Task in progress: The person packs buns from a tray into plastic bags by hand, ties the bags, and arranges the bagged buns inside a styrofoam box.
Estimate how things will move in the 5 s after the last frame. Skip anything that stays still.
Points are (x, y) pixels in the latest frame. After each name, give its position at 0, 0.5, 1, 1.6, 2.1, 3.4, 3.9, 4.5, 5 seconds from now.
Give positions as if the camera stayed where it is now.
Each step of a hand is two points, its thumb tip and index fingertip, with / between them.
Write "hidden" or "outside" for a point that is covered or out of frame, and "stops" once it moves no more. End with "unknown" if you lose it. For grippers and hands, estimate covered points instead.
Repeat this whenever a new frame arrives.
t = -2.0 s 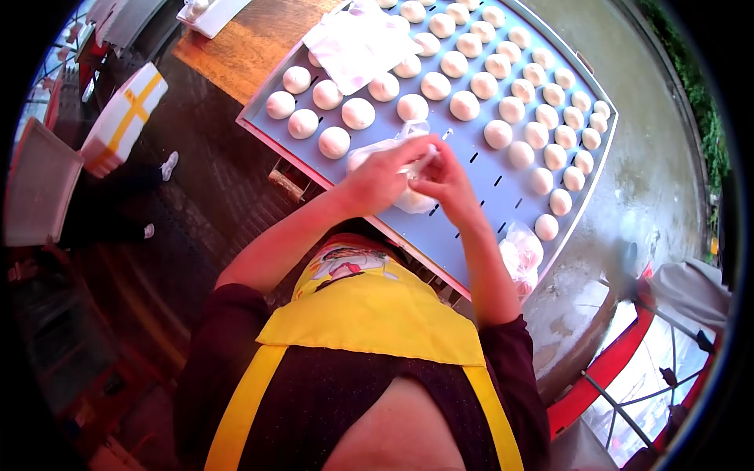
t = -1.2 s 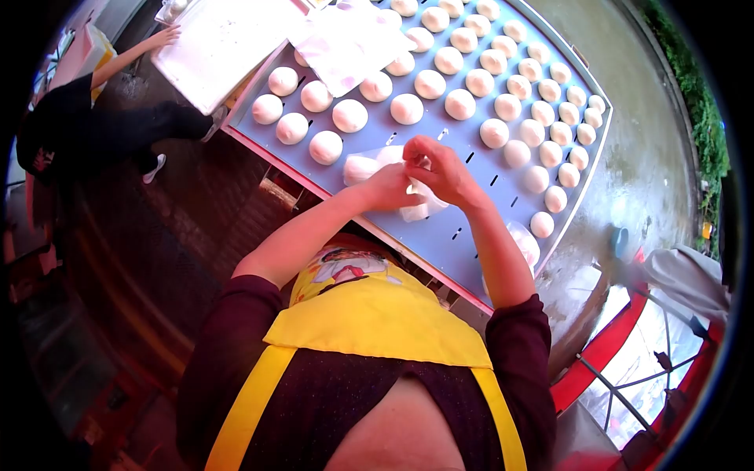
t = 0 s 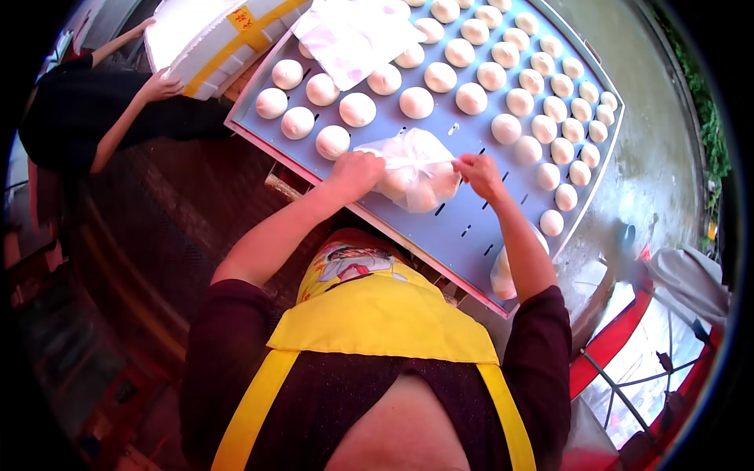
clear plastic bag of buns: (412, 171) (413, 171) (404, 168) (407, 173) (430, 182) (133, 49) (195, 12) (216, 30) (211, 31)
clear plastic bag of buns: (514, 265) (514, 265) (514, 265) (514, 265) (526, 265) (526, 206) (423, 58) outside (224, 33)
left hand: (384, 171)/(376, 170) (421, 164)/(414, 166) (417, 153)/(410, 148) (413, 158)/(413, 154) (422, 180)/(434, 174) (145, 4)/outside outside (214, 15)/(214, 18) (213, 17)/(216, 17)
right hand: (449, 166)/(451, 172) (450, 178)/(453, 174) (428, 162)/(427, 160) (424, 159)/(421, 155) (531, 269)/(545, 265) (577, 245)/(586, 237) (484, 65)/(501, 64) outside (235, 17)/(242, 20)

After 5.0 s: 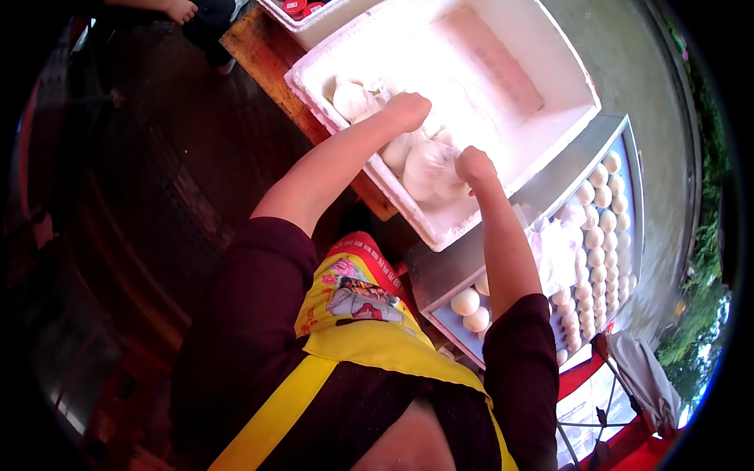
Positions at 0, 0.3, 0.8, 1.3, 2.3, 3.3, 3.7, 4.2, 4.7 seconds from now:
thin clear plastic bag: hidden hidden hidden hidden hidden (563, 334) (551, 349) (542, 384) (556, 399)
left hand: (415, 116)/(417, 116) (425, 114)/(427, 117) (405, 120)/(439, 88) (359, 100)/(398, 74) (543, 319)/(546, 310) (543, 349)/(542, 349) (550, 332)/(548, 326) (549, 382)/(546, 381) (561, 390)/(565, 390)
right hand: (462, 165)/(461, 166) (448, 164)/(452, 162) (439, 138)/(456, 119) (427, 106)/(438, 101) (488, 392)/(483, 397) (580, 341)/(573, 322) (564, 356)/(561, 350) (553, 382)/(549, 379) (571, 393)/(569, 394)

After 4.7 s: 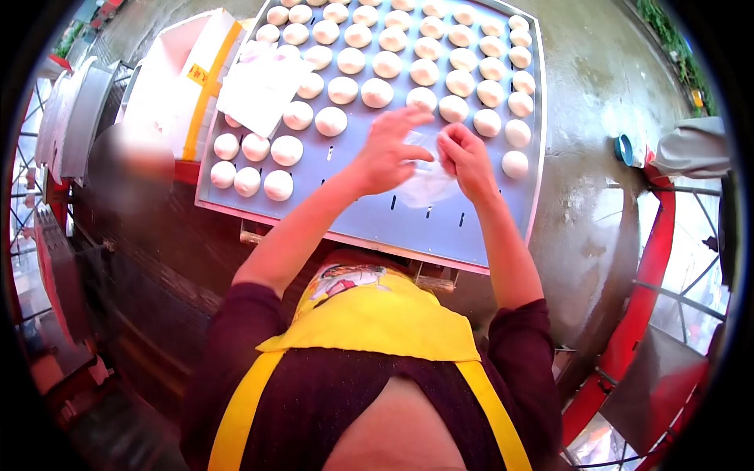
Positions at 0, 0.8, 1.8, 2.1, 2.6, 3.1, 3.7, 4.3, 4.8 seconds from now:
thin clear plastic bag: (426, 174) (441, 199) (456, 144) (451, 132) (436, 130) (408, 132) (369, 125) (355, 145) (330, 143)
round white bun: (515, 164) (512, 162) (431, 147) (426, 143) (423, 144) (380, 144) (351, 142) (342, 161) hidden
round white bun: (517, 133) (517, 133) (439, 150) (437, 148) (438, 148) (400, 142) (391, 145) hidden hidden
round white bun: (487, 122) (487, 122) (487, 122) (485, 118) (494, 156) (410, 149) (382, 147) (371, 162) (357, 160)
round white bun: (454, 110) (454, 110) (454, 110) (454, 110) (469, 134) (421, 119) (388, 116) hidden hidden
round white bun: (422, 100) (422, 100) (422, 100) (422, 100) (422, 100) (422, 100) (407, 98) (363, 139) (344, 142)
round white bun: (377, 93) (377, 93) (377, 93) (377, 93) (377, 93) (377, 93) (397, 68) (372, 128) hidden
round white bun: (331, 121) (331, 121) (331, 121) (331, 121) (331, 121) (331, 121) (331, 121) (331, 121) (327, 103)
left hand: (403, 151)/(412, 143) (415, 162)/(422, 157) (407, 151)/(421, 122) (400, 141)/(425, 112) (402, 137)/(421, 101) (356, 146)/(376, 106) (333, 141)/(345, 97) (315, 172)/(335, 130) (300, 163)/(309, 119)
right hand: (444, 137)/(446, 145) (504, 154)/(535, 134) (460, 164)/(452, 158) (459, 113)/(479, 102) (495, 135)/(475, 120) (424, 103)/(431, 88) (390, 80)/(393, 69) (348, 113)/(341, 89) (331, 108)/(330, 85)

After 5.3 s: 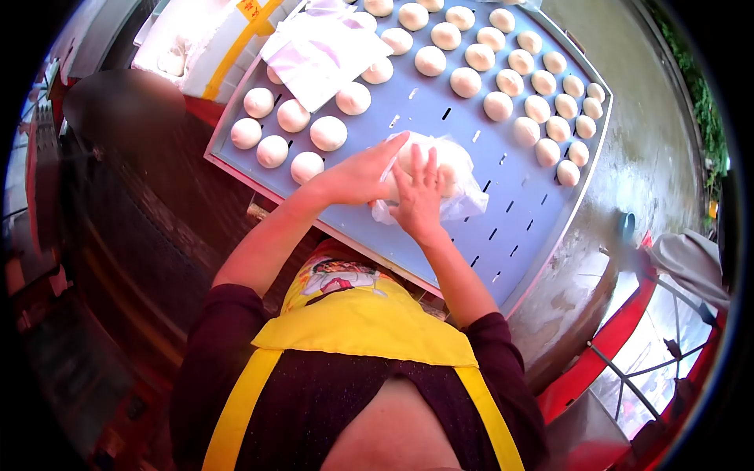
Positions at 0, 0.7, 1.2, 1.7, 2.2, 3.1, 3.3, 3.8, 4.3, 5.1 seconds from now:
thin clear plastic bag: (436, 177) (395, 187) (405, 194) (434, 207) (408, 185) (401, 181) (403, 190) (401, 189) (391, 181) (376, 175)
left hand: (379, 176)/(405, 128) (328, 166)/(326, 160) (362, 189)/(360, 147) (402, 201)/(438, 171) (392, 159)/(397, 160) (393, 169)/(395, 162) (387, 161)/(388, 159) (387, 173)/(377, 171) (356, 167)/(342, 172) (381, 158)/(381, 157)
right hand: (391, 202)/(403, 158) (513, 158)/(508, 163) (488, 183)/(483, 187) (402, 192)/(408, 181) (419, 207)/(419, 194) (393, 148)/(388, 146) (399, 167)/(390, 165) (411, 154)/(413, 149) (421, 143)/(420, 154) (387, 148)/(384, 147)

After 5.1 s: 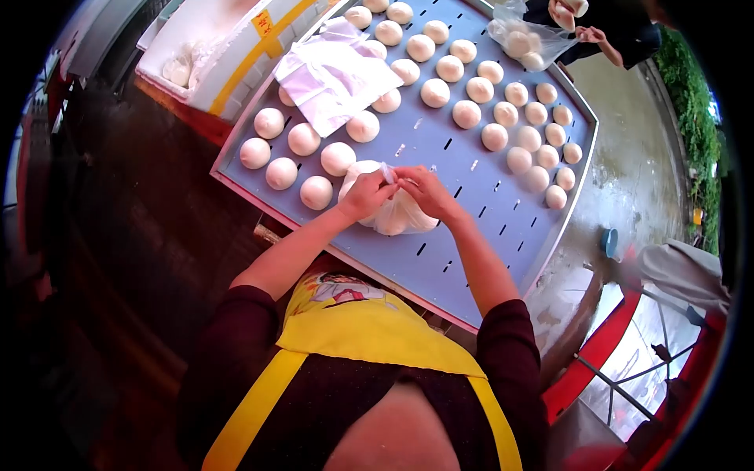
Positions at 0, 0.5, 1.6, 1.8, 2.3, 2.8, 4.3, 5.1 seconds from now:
thin clear plastic bag: (390, 203) (377, 198) (376, 206) (382, 201) (289, 106) outside (217, 22) (217, 22)
thin clear plastic bag: hidden hidden hidden hidden hidden hidden (306, 58) (294, 100)
left hand: (395, 186)/(394, 186) (396, 185)/(397, 182) (395, 208)/(399, 202) (398, 209)/(402, 204) (280, 58)/(288, 64) outside (269, 39)/(267, 36) (293, 87)/(290, 83)
right hand: (403, 178)/(399, 177) (401, 186)/(397, 179) (413, 201)/(415, 198) (420, 218)/(441, 212) (425, 249)/(429, 241) (349, 173)/(353, 175) (332, 88)/(341, 86) (315, 89)/(316, 89)

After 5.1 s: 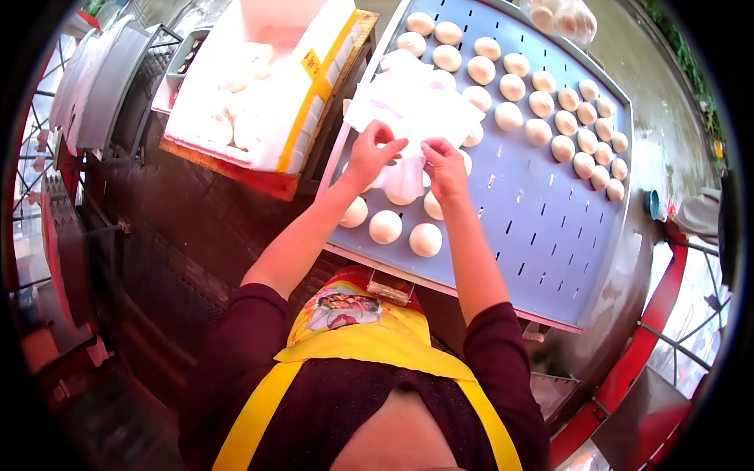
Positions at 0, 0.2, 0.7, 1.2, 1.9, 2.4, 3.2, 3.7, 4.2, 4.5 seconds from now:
thin clear plastic bag: (406, 159) (425, 162) (463, 184) (461, 211) (490, 226) (514, 147) (416, 269) (512, 267) (469, 265) (470, 252)
round white bun: (425, 239) (425, 239) (425, 239) (425, 239) (425, 239) (425, 239) (481, 233) (465, 244) (446, 258) (440, 245)
round white bun: (435, 205) (435, 205) (435, 205) (435, 205) (435, 205) (435, 205) (485, 216) (478, 230) (469, 247) (466, 239)
left hand: (406, 146)/(397, 140) (397, 142)/(400, 142) (427, 162)/(430, 161) (454, 187)/(445, 185) (452, 209)/(461, 196) (398, 203)/(415, 186) (383, 273)/(410, 220) (467, 289)/(489, 243) (441, 267)/(463, 225) (435, 253)/(457, 212)
right hand: (425, 144)/(424, 143) (444, 152)/(445, 149) (480, 188)/(482, 185) (483, 209)/(486, 203) (541, 205)/(539, 215) (565, 177)/(561, 163) (491, 242)/(479, 217) (464, 255)/(479, 228) (448, 178)/(455, 153) (465, 167)/(462, 142)

